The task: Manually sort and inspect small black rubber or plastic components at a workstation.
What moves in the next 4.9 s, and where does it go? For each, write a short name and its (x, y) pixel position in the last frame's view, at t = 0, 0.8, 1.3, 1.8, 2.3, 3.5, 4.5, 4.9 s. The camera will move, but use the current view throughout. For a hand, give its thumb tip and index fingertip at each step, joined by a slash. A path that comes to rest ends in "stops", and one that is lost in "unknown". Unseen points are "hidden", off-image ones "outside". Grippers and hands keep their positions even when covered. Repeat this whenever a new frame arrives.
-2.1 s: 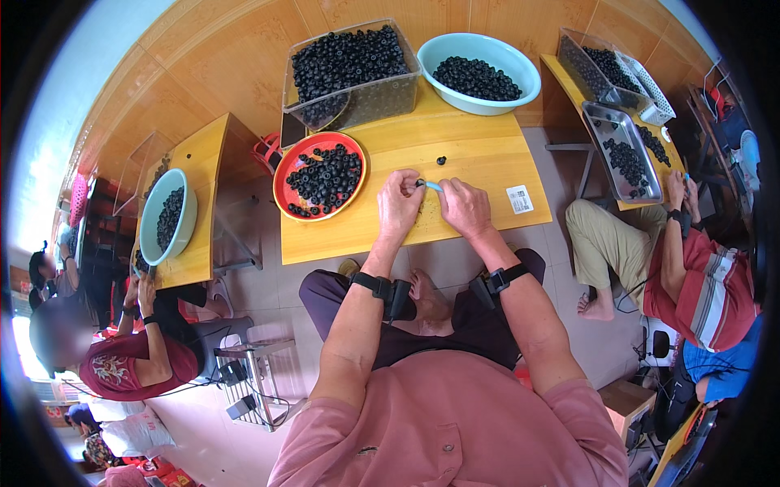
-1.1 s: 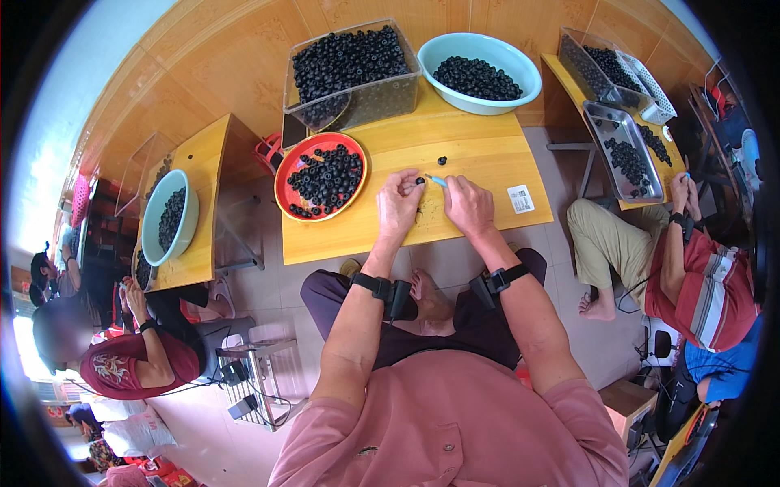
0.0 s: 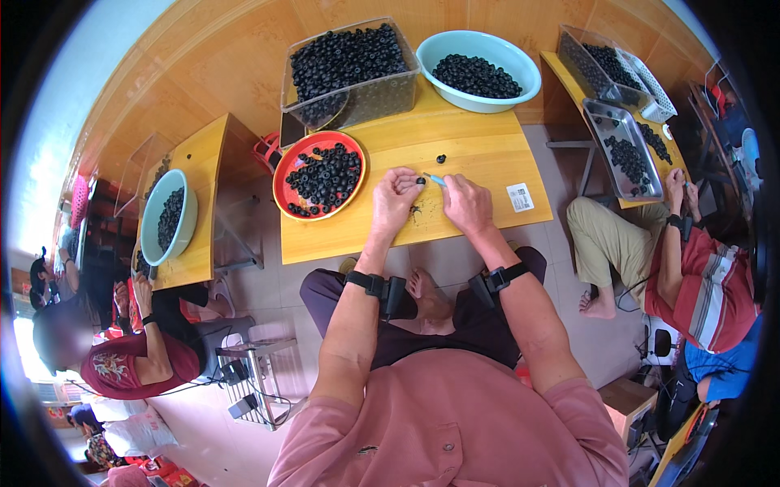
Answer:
right hand: (445, 187)/(449, 185) (442, 185)/(447, 183) (424, 182)/(431, 179) (429, 181)/(432, 177) (432, 182)/(432, 178) (446, 191)/(447, 185) stops

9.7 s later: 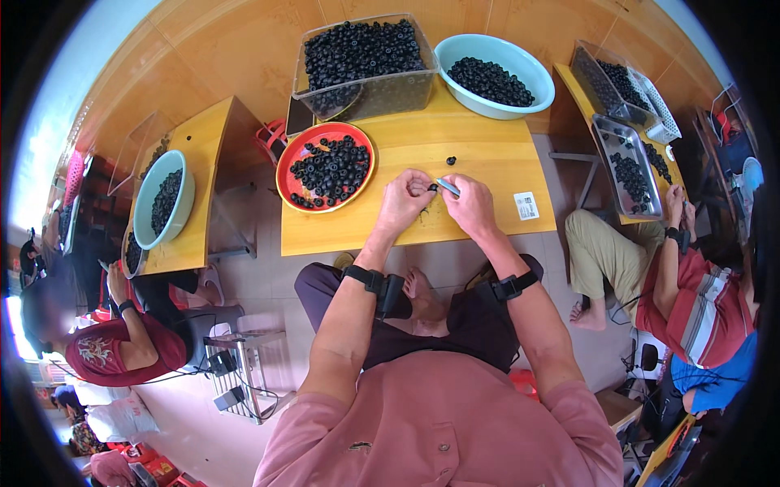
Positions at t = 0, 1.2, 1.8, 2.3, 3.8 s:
small black rubber component: (433, 187) (430, 184) (421, 182) stops
right hand: (443, 184)/(444, 181) (456, 185)/(460, 179) (449, 193)/(452, 189) stops

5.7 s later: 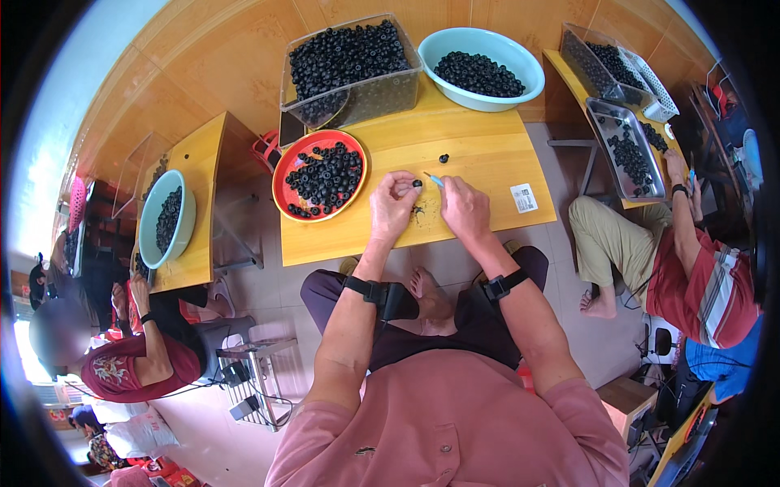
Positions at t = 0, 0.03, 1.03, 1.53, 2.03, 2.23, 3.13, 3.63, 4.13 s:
light blue craft knife: (436, 180) (436, 180) (432, 193) (447, 181) (455, 170) (470, 176) (473, 167) (458, 174) (451, 172)
small black rubber component: (417, 184) (417, 184) (421, 186) (424, 187) (416, 185) (397, 181) hidden hidden hidden
small black rubber component: (444, 158) (444, 158) (444, 158) (444, 158) (444, 158) (444, 158) (431, 155) (416, 180) (417, 181)
left hand: (419, 189)/(412, 176) (419, 189)/(411, 176) (424, 196)/(421, 178) (425, 192)/(420, 178) (420, 189)/(417, 178) (399, 184)/(395, 174) (433, 162)/(425, 154) (417, 184)/(411, 176) (421, 185)/(417, 176)
right hand: (442, 189)/(445, 188) (442, 189)/(446, 188) (437, 194)/(437, 185) (439, 182)/(444, 181) (457, 173)/(464, 173) (471, 176)/(477, 174) (469, 175)/(475, 172) (463, 178)/(468, 172) (453, 177)/(455, 170)

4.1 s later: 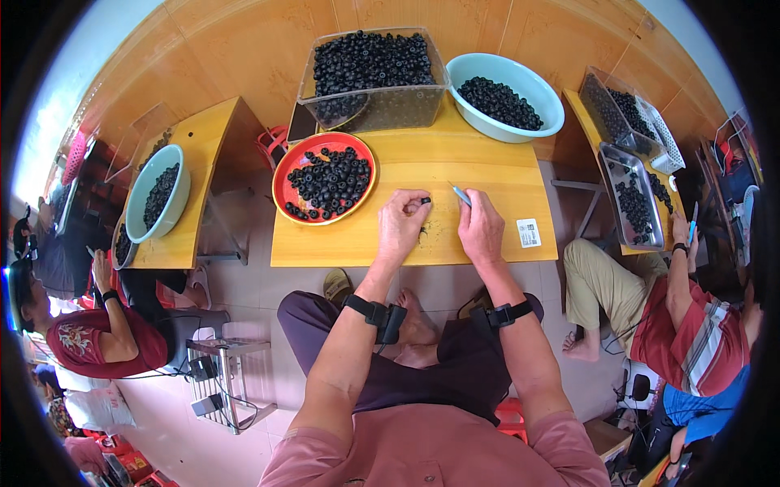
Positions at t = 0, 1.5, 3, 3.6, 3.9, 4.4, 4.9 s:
light blue craft knife: (463, 196) (439, 207) (448, 198) (476, 210) stops
red floral plate: (323, 179) (323, 179) (322, 177) (334, 174) (357, 185) (447, 165) (565, 100)
left hand: (428, 205)/(425, 196) (429, 210)/(422, 196) (287, 196)/(271, 194) (304, 201)/(306, 194) (324, 223)/(316, 205) (347, 201)/(345, 189) (331, 211)/(330, 207)
right hand: (462, 202)/(466, 195) (455, 215)/(451, 206) (453, 206)/(457, 198) (443, 209)/(444, 199) (420, 194)/(414, 200) (497, 191)/(489, 191) (582, 110)/(576, 111)

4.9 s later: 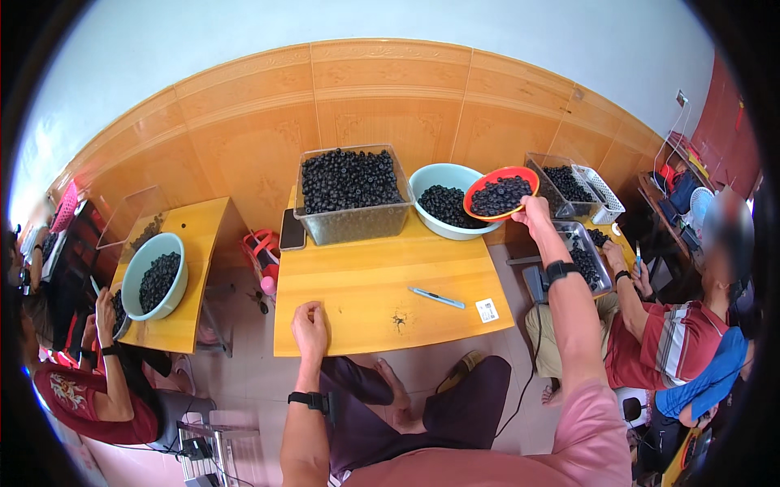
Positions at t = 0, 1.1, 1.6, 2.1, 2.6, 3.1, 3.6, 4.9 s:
red floral plate: (501, 194) (468, 187) (384, 142) (337, 152) (364, 149) (386, 170) (384, 176) (379, 179)
left hand: (316, 310)/(315, 307) (320, 311)/(319, 309) (325, 314)/(325, 310) (328, 316)/(328, 313) (327, 316)/(327, 312) (329, 315)/(329, 313) (330, 317)/(331, 314) (305, 218)/(293, 206)
right hand: (517, 198)/(512, 200) (503, 201)/(498, 193) (418, 146)/(419, 132) (368, 151)/(363, 144) (393, 149)/(388, 139) (401, 159)/(411, 165) (400, 170)/(402, 174) (388, 181)/(384, 181)

